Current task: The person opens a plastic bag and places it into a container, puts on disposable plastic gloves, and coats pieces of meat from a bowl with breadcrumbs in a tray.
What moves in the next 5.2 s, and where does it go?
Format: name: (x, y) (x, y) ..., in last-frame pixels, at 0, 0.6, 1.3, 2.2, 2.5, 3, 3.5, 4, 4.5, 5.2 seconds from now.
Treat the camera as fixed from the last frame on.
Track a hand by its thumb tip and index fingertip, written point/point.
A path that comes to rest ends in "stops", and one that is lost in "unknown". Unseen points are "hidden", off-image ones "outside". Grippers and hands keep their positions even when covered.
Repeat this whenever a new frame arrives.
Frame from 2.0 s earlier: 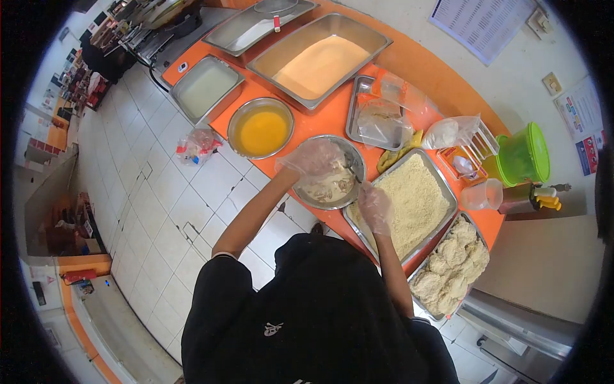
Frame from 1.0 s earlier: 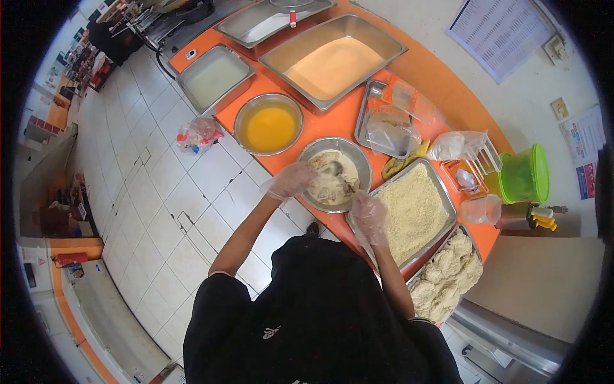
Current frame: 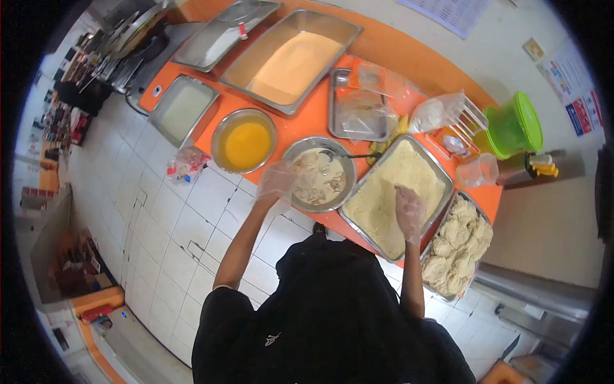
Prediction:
battered strip of meat: (302, 173) (311, 163) (308, 166) (397, 185) (426, 188) (417, 182) (417, 182) (417, 182) (417, 182) hidden
left hand: (293, 175)/(288, 170) (312, 170)/(306, 164) (308, 172)/(301, 168) (395, 185)/(389, 178) (410, 178)/(403, 171) (351, 183)/(346, 179) (336, 186)/(336, 181) (339, 187)/(337, 182) (339, 187)/(337, 185) (324, 187)/(320, 185)
right hand: (400, 192)/(397, 189) (398, 194)/(397, 197) (429, 174)/(430, 183) (420, 237)/(417, 244) (413, 244)/(409, 246) (378, 222)/(382, 204) (408, 188)/(414, 179) (373, 209)/(374, 190) (373, 213)/(377, 200) (399, 166)/(406, 152)

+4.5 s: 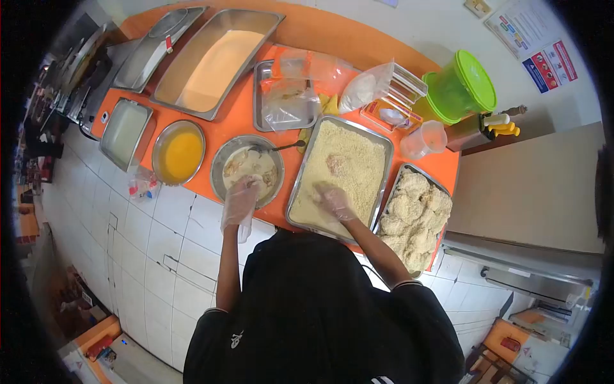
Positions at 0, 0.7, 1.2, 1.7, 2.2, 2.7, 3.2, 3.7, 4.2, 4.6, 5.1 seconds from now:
left hand: (257, 184)/(258, 182) (248, 186)/(247, 183) (250, 182)/(250, 180) (253, 182)/(254, 178) (249, 185)/(249, 182) (256, 180)/(257, 178) (271, 177)/(273, 175) (265, 173)/(265, 170) (257, 172)/(258, 169) (259, 167)/(261, 165) (254, 166)/(255, 163)
right hand: (310, 201)/(313, 188) (329, 149)/(336, 134) (312, 204)/(314, 196) (315, 201)/(317, 189) (329, 154)/(334, 143) (330, 145)/(334, 145) (322, 215)/(326, 196) (335, 171)/(343, 156) (324, 158)/(328, 156) (326, 142)/(332, 149) (323, 148)/(324, 140)

